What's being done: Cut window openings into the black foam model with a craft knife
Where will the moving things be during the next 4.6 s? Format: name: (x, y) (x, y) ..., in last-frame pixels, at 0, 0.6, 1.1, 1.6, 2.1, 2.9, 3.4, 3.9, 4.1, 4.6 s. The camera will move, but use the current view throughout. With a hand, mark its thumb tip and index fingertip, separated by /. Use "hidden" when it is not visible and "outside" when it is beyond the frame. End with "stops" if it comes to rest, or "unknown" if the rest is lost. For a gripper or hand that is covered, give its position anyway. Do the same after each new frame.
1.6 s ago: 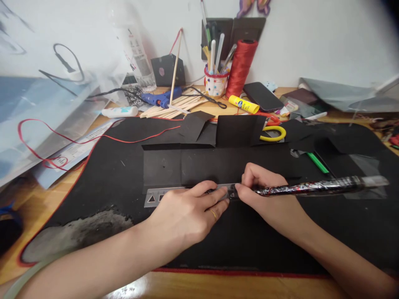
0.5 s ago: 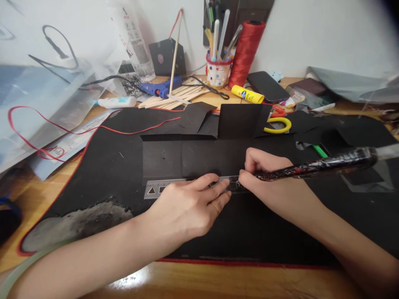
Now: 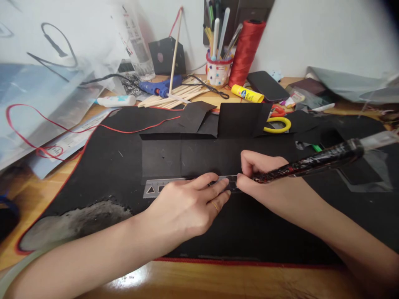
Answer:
black patterned pen: (312, 164) (321, 165) (314, 165) (316, 175) (345, 174) (345, 169) (332, 189) (320, 188) (322, 186) (323, 184)
left hand: (219, 201)/(229, 193) (219, 201)/(230, 193) (218, 201)/(228, 193) (219, 201)/(228, 192) (219, 201)/(230, 193) (232, 197)/(241, 190) (226, 193)/(244, 189) stops
right hand: (244, 177)/(255, 180) (245, 173)/(259, 177) (239, 172)/(249, 177) (243, 179)/(253, 181) (257, 164)/(273, 175) (254, 171)/(274, 181) (253, 176)/(268, 183) (252, 176)/(268, 183) (253, 176)/(271, 182) (255, 174)/(272, 180)

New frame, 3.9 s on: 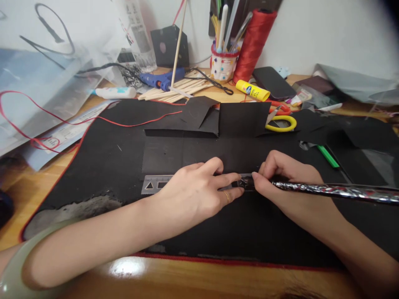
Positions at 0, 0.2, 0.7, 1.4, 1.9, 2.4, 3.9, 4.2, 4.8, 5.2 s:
black patterned pen: (327, 190) (330, 188) (331, 186) (327, 189) (328, 173) (328, 176) (326, 169) (325, 167) (329, 164) (339, 167)
right hand: (255, 176)/(272, 183) (256, 175)/(275, 182) (258, 173)/(276, 180) (260, 176)/(276, 182) (258, 173)/(276, 179) (256, 176)/(273, 182) (252, 172)/(269, 178) (250, 171)/(268, 177) (251, 168)/(270, 176) (253, 169)/(270, 176)

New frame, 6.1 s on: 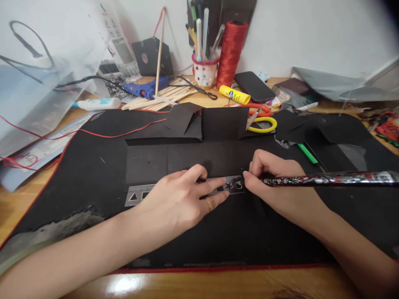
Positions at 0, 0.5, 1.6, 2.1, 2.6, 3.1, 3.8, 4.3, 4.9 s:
black patterned pen: (321, 179) (320, 178) (309, 165) (308, 158) (315, 171) (306, 166) (315, 163) (325, 162) (382, 163)
clear stencil ruler: (186, 190) (186, 190) (185, 190) (186, 191) (185, 190) (185, 190) (185, 190) (187, 191) (199, 170)
black creased sheet with flaps: (203, 158) (203, 158) (203, 158) (203, 158) (203, 158) (203, 158) (203, 158) (203, 158) (216, 163)
left hand: (213, 201)/(229, 193) (213, 199)/(228, 192) (212, 198)/(227, 191) (213, 198)/(227, 191) (211, 198)/(228, 191) (211, 196)/(225, 191) (211, 198)/(227, 191) (211, 199)/(228, 192) (200, 183)/(226, 166)
right hand: (247, 174)/(262, 180) (253, 177)/(264, 181) (247, 176)/(259, 180) (244, 170)/(256, 176) (250, 174)/(260, 178) (247, 176)/(257, 180) (246, 175)/(259, 180) (249, 175)/(262, 182) (318, 131)/(327, 149)

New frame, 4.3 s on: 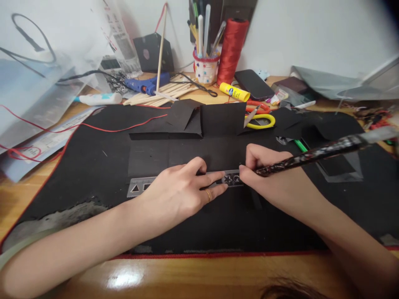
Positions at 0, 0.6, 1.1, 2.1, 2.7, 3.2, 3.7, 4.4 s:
black patterned pen: (318, 154) (368, 152) (290, 229) (271, 210) (271, 217) (320, 216) outside (292, 224)
clear stencil ruler: (187, 183) (200, 162) (186, 216) (198, 205) (195, 208) (200, 234) (248, 197) (241, 192)
black creased sheet with flaps: (203, 152) (217, 157) (206, 153) stops
left hand: (210, 190)/(227, 184) (200, 175)/(225, 158) (208, 236)/(226, 221) (219, 218)/(234, 208) (156, 233)/(149, 185) (152, 246)/(147, 253) (213, 202)/(210, 202) (215, 209)/(216, 186)
right hand: (247, 168)/(260, 174) (312, 124)/(319, 141) (271, 210)/(256, 207) (263, 206)/(247, 199) (260, 204)/(248, 189) (272, 191)/(263, 179) (338, 170)/(328, 155) (279, 192)/(262, 184)

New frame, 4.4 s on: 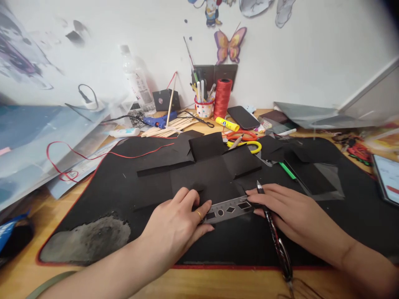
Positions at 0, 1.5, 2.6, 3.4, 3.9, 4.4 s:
black patterned pen: (274, 237) (264, 216) (264, 215) stops
clear stencil ruler: (232, 208) (227, 201) stops
left hand: (210, 223)/(212, 203) (203, 215)/(211, 207) (206, 213)/(211, 208) (198, 223)/(207, 218) (196, 227)/(207, 218) (201, 218)/(209, 207)
right hand: (263, 208)/(249, 201) (259, 203)/(248, 194) (260, 198)/(248, 197) (260, 202)/(249, 197) (260, 199)/(248, 195) (259, 198)/(247, 193)

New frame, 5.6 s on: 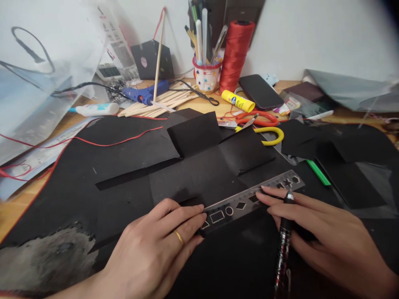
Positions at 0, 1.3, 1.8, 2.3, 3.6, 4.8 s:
black patterned pen: (284, 245) (291, 236) (295, 226) (294, 229) (287, 254) (344, 194)
clear stencil ruler: (251, 199) (253, 200) (252, 208) (253, 205) (253, 201) (253, 213)
right hand: (285, 220)/(263, 207) (292, 222)/(271, 220) (288, 226)/(273, 222) (287, 222)/(273, 223) (291, 219)/(268, 211) (254, 187)/(252, 190)

